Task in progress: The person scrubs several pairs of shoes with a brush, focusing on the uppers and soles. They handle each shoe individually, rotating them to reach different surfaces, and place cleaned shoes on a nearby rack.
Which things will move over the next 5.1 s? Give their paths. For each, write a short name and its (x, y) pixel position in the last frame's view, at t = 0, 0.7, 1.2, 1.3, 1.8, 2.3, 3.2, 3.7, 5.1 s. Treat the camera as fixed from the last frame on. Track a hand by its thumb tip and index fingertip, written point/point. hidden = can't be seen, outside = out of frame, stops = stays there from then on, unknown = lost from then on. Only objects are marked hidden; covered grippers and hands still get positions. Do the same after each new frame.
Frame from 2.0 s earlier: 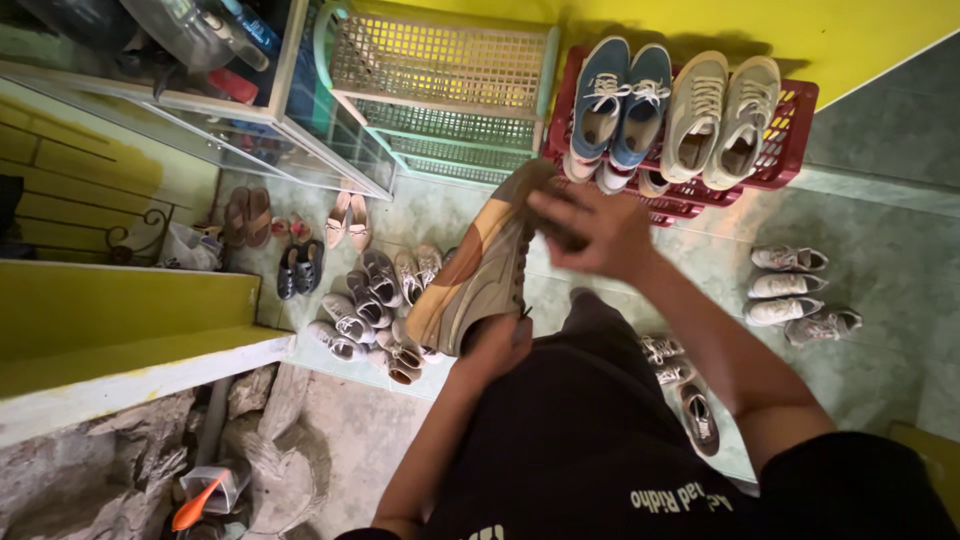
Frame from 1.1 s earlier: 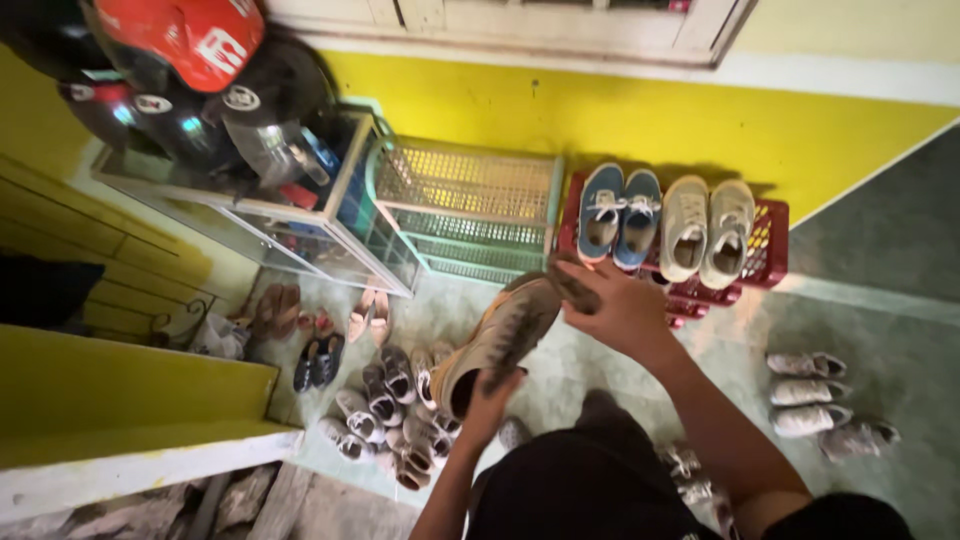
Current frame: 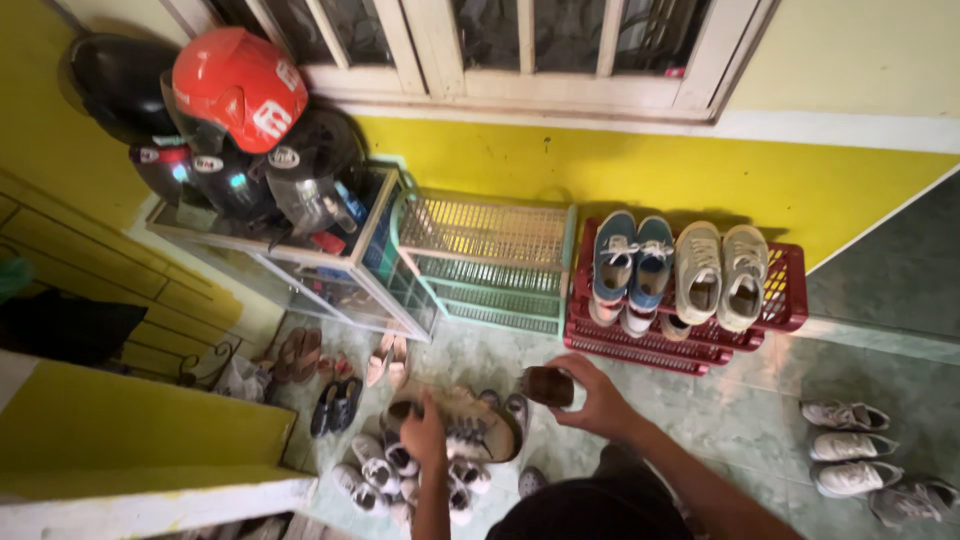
tan sneaker with dark laces: (462, 426) (488, 394) (496, 392) (498, 392) (502, 396) (510, 406) (544, 403) (536, 391) (538, 373)
wooden shoe brush: (547, 387) (522, 428) (522, 432) (524, 430) (533, 419) (555, 403) (587, 384) (569, 389) (563, 400)
left hand: (429, 388)/(421, 403) (494, 343)/(473, 373) (512, 357)/(487, 381) (512, 364)/(489, 385) (514, 378)/(496, 396) (518, 393)/(489, 409) (550, 423)/(519, 422) (505, 378)/(515, 378) (537, 388)/(544, 372)
right hand: (556, 413)/(550, 367) (532, 441)/(510, 448) (534, 449)/(506, 450) (536, 444)/(507, 448) (545, 438)/(516, 445) (570, 418)/(542, 423) (602, 370)/(558, 362) (539, 422)/(567, 368) (555, 423)/(553, 385)

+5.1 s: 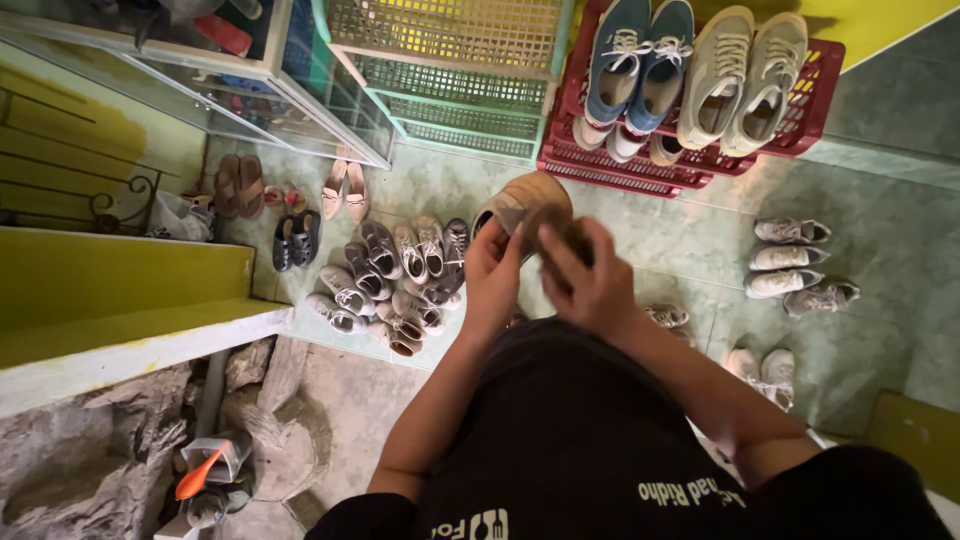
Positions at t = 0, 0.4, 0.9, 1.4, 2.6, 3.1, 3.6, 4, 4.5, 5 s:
tan sneaker with dark laces: (522, 210) (526, 206) (518, 210) (511, 235) (679, 246) (753, 224) (761, 192) (734, 179) (707, 186) hidden
wooden shoe brush: (555, 243) (562, 241) (591, 207) (547, 266) (708, 285) (727, 284) (739, 234) (734, 198) (735, 214) (735, 230)
left hand: (522, 228)/(529, 207) (511, 227)/(532, 226) (521, 226)/(541, 226) (465, 217)/(502, 233) (672, 274)/(634, 264) (761, 273)/(733, 256) (722, 255)/(730, 253) (695, 221)/(712, 212) (700, 203)/(723, 179) (699, 207)/(709, 192)
right hand: (543, 267)/(544, 228) (545, 265)/(552, 228) (575, 237)/(583, 186) (548, 300)/(537, 249) (707, 270)/(722, 246) (713, 250)/(711, 264) (731, 243)/(742, 224) (726, 200)/(741, 181) (716, 162)/(726, 157) (734, 147)/(750, 143)

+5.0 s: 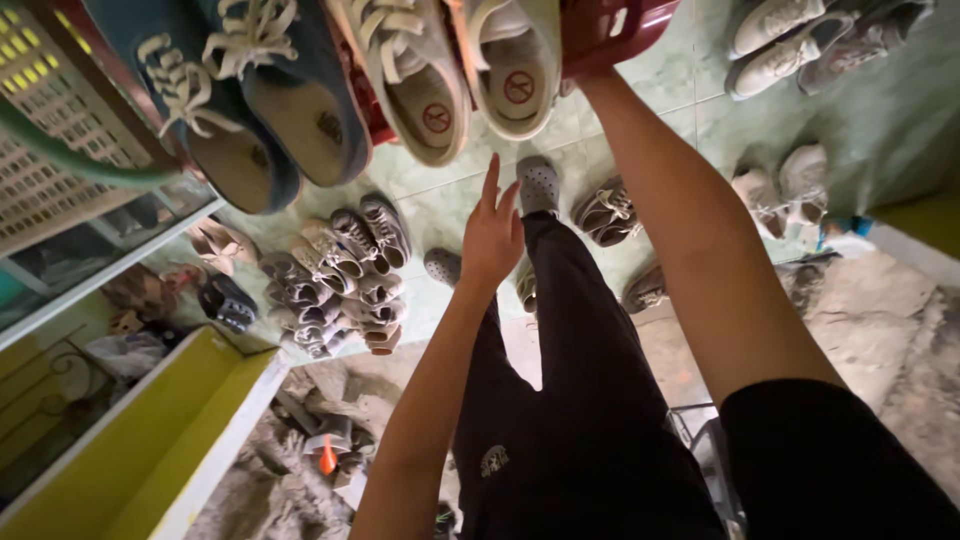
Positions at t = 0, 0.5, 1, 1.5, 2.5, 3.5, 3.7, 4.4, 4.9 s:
wooden shoe brush: (601, 189) (616, 202) (472, 405) (356, 492) (322, 396) (258, 471) (252, 459) (238, 436) (275, 402)
left hand: (514, 216)/(518, 183) (498, 326)/(495, 298) (421, 482)/(411, 464) (361, 539)/(354, 526) (364, 485)/(359, 476) (308, 518)/(304, 511) (295, 509)/(294, 501) (281, 419)/(272, 417) (286, 359)/(271, 360)
right hand: (544, 9)/outside (622, 147)/(638, 122) (449, 373)/(436, 368) (326, 480)/(326, 473) (312, 405)/(323, 392) (235, 469)/(256, 470) (234, 458)/(251, 458) (220, 430)/(234, 428) (265, 397)/(274, 398)

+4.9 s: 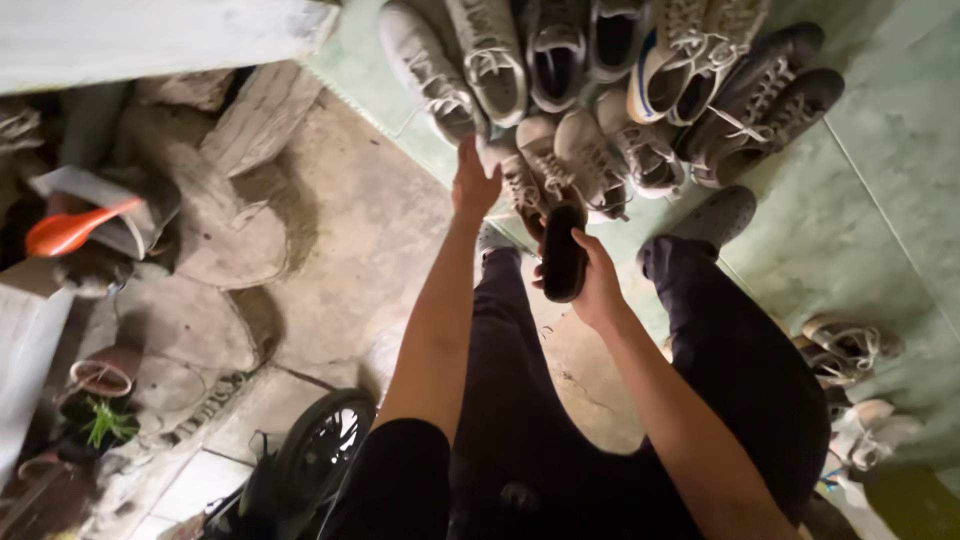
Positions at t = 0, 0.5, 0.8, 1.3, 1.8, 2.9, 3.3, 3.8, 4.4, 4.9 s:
wooden shoe brush: (562, 252) (606, 254) (624, 302) (667, 448) outside outside outside outside outside outside
light grey running shoe: (429, 72) (426, 108) (414, 205) (585, 381) outside outside outside outside outside outside
left hand: (500, 165)/(471, 133) (446, 174)/(438, 159) (422, 229)/(409, 214) (551, 392)/(529, 391) outside outside outside outside outside outside
right hand: (579, 235)/(545, 236) (645, 226)/(594, 226) (662, 280)/(607, 268) (699, 447)/(653, 433) outside outside outside outside outside outside

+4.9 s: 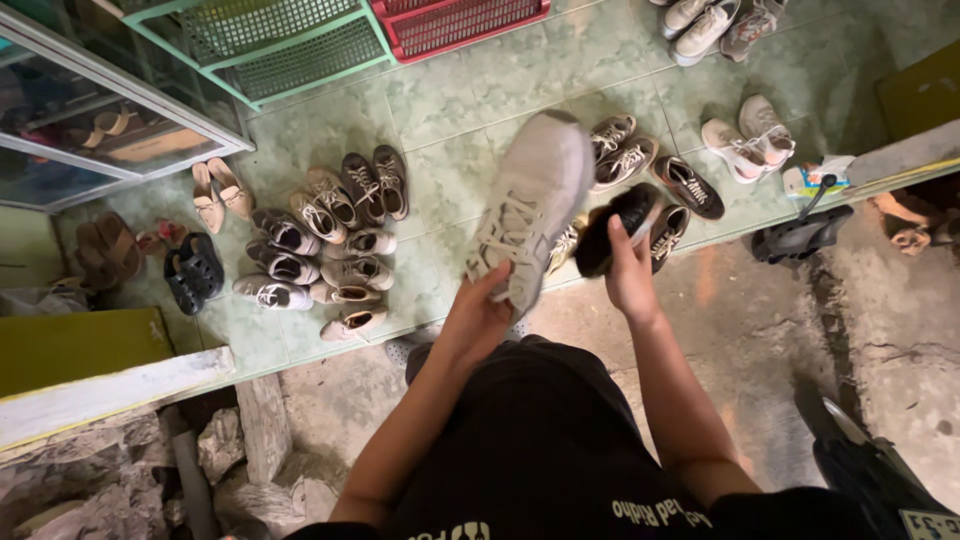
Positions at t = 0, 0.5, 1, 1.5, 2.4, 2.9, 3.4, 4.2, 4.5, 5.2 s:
wooden shoe brush: (615, 229) (533, 283) (538, 273) (599, 188) (544, 260) (627, 220) (562, 265) (284, 396) (268, 348) (357, 304)
light grey running shoe: (531, 210) (499, 211) (501, 213) (486, 234) (503, 244) (502, 259) (442, 267) (282, 332) (248, 353) (257, 363)
left hand: (503, 266)/(511, 247) (475, 268)/(498, 251) (465, 269)/(490, 242) (481, 276)/(479, 257) (488, 285)/(492, 270) (460, 275)/(481, 267) (500, 324)/(487, 287) (346, 372)/(328, 335) (318, 400)/(295, 365) (269, 376)/(282, 365)
right hand: (614, 217)/(610, 204) (526, 315)/(529, 274) (534, 288)/(521, 257) (587, 214)/(612, 164) (541, 277)/(538, 239) (606, 245)/(660, 182) (566, 287)/(575, 249) (315, 401)/(265, 407) (281, 367)/(256, 342) (360, 307)/(359, 277)

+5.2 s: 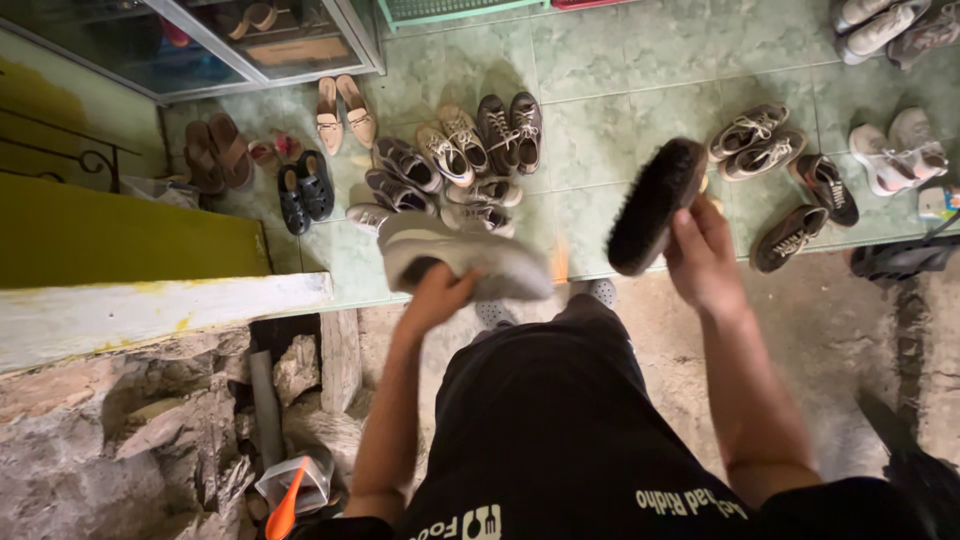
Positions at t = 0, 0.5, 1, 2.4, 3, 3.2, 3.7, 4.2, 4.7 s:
wooden shoe brush: (657, 207) (587, 239) (477, 326) (543, 247) (493, 312) (534, 251) (494, 321) (488, 311) (501, 270)
light grey running shoe: (462, 260) (375, 259) (442, 259) (457, 282) (476, 263) (468, 268) (478, 256) (475, 250) (469, 247)
left hand: (476, 274)/(480, 268) (376, 266)/(363, 279) (439, 204)/(419, 243) (485, 245)/(446, 273) (490, 210)/(456, 247) (485, 204)/(453, 242) (469, 196)/(436, 234) (472, 188)/(442, 226) (481, 176)/(452, 213)
right hand: (673, 209)/(661, 181) (581, 274)/(598, 213) (501, 327)/(456, 349) (551, 264)/(511, 273) (506, 325)/(462, 333) (543, 281)/(515, 264) (505, 312)/(508, 283) (485, 333)/(494, 282) (488, 294)/(505, 237)

